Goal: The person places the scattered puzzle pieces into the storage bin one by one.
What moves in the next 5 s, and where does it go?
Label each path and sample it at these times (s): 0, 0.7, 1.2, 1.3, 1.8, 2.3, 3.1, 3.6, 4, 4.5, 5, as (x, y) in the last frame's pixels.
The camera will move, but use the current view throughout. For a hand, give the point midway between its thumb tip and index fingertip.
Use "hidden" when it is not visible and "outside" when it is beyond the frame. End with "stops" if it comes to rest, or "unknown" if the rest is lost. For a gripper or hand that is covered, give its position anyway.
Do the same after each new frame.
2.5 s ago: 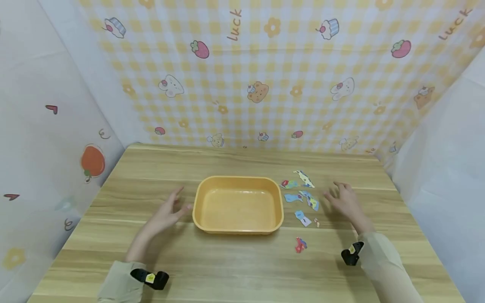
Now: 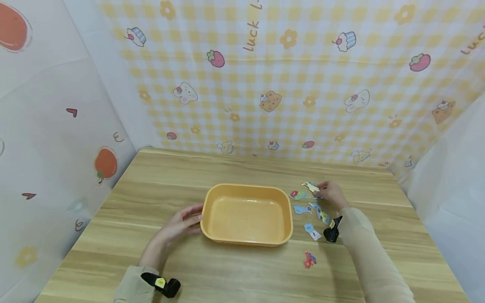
long yellow puzzle piece with blue edges: (312, 188) (313, 185) (307, 181) (305, 180) (295, 177) (277, 178) (248, 191) (234, 200) (230, 204) stops
right hand: (314, 192) (315, 186) (309, 182) (306, 181) (295, 177) (279, 179) (248, 190) (237, 197) (230, 199) (230, 197) (243, 189)

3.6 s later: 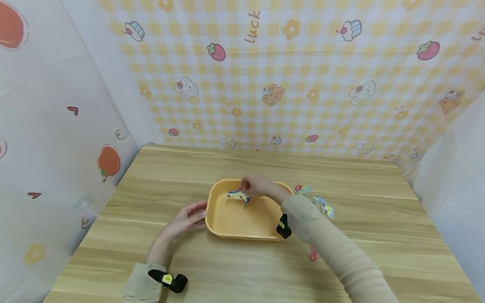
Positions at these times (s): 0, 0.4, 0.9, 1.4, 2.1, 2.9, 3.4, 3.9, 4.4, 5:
green and red puzzle piece: (302, 189) (302, 189) (302, 189) (302, 189) (302, 189) (303, 189) (302, 189) (301, 189) (303, 185) (293, 180)
right hand: (240, 193) (234, 195) (233, 193) (247, 185) (288, 174) (301, 187) (302, 192) (305, 191) (306, 187) (296, 181)

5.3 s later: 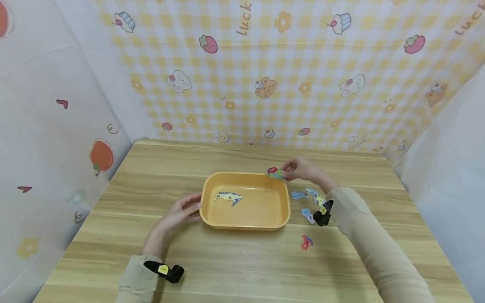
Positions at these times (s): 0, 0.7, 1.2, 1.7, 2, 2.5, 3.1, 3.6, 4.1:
green and red puzzle piece: (276, 173) (257, 186) (255, 193) stops
right hand: (280, 174) (260, 185) (258, 192) (255, 190) (255, 187) (266, 177) (293, 178) (310, 193) (317, 199)

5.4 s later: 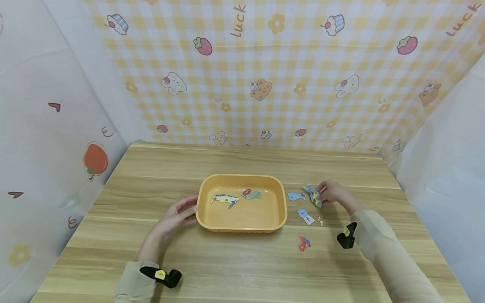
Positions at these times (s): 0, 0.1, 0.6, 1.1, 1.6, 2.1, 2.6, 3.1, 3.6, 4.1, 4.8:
blue puzzle piece with yellow patch: (314, 196) (314, 196) (312, 193) (309, 190) (302, 187) (296, 185) (284, 184) (270, 186) (262, 194) (254, 203) (253, 206)
right hand: (314, 198) (316, 198) (312, 195) (311, 192) (304, 189) (297, 186) (286, 185) (272, 186) (262, 193) (254, 200) (254, 199)

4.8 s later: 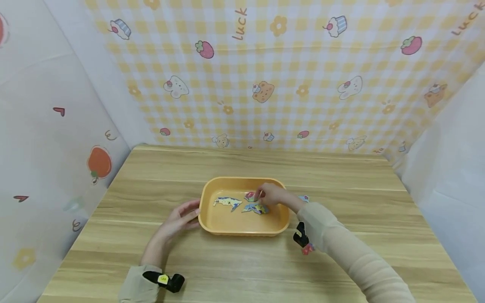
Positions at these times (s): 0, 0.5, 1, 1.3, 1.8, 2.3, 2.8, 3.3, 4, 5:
light blue puzzle piece: (304, 199) (304, 199) (304, 199) (304, 199) (304, 199) (298, 200) (301, 199) (306, 193) (291, 183) (256, 188)
right hand: (256, 201) (265, 183) (290, 181) (295, 190) (300, 199) (301, 200) (305, 203) (309, 198) (293, 187) (259, 190)

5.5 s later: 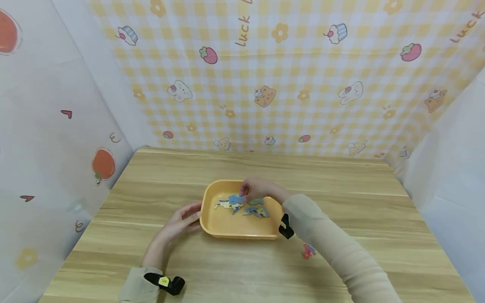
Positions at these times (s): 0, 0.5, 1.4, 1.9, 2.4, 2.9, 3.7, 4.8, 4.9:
light blue puzzle piece: (236, 200) (228, 210) (221, 219) stops
blue and white puzzle piece: (310, 223) (310, 223) (310, 223) (310, 223) (310, 223) (310, 223) (311, 223) (304, 212) (303, 208)
right hand: (241, 201) (231, 211) (223, 212) (243, 199) (271, 190) (301, 204) (304, 221) (296, 210) (295, 207)

